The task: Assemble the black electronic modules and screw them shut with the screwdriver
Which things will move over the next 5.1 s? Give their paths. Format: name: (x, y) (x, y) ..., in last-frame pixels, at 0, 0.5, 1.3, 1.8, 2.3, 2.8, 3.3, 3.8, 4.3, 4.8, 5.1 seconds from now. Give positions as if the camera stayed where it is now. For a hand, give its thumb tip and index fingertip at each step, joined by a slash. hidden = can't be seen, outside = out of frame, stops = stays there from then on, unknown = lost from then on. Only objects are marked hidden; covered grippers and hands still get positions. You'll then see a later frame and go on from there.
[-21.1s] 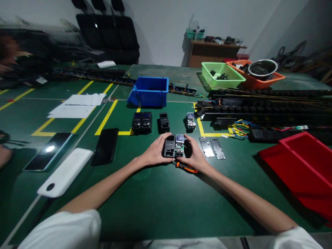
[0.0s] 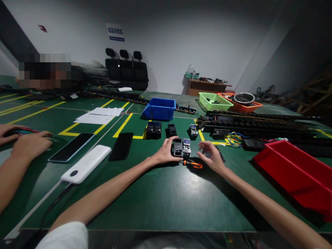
circuit board module with small display: (186, 148) (186, 148) (187, 148) (189, 149) (190, 148) (192, 146) (193, 148) (190, 150) stops
left hand: (182, 160)/(179, 138) (183, 163)/(179, 140) (183, 161)/(179, 138) (183, 161)/(179, 138) (184, 160)/(180, 138) (185, 157)/(178, 136) (184, 149)/(179, 134) (183, 147)/(185, 144) stops
right hand: (198, 153)/(199, 144) (188, 157)/(192, 139) (187, 158)/(191, 139) (188, 159)/(193, 139) (189, 159)/(194, 139) (191, 159)/(197, 140) (193, 159)/(199, 140) (192, 162)/(198, 140) (191, 162)/(195, 138) stops

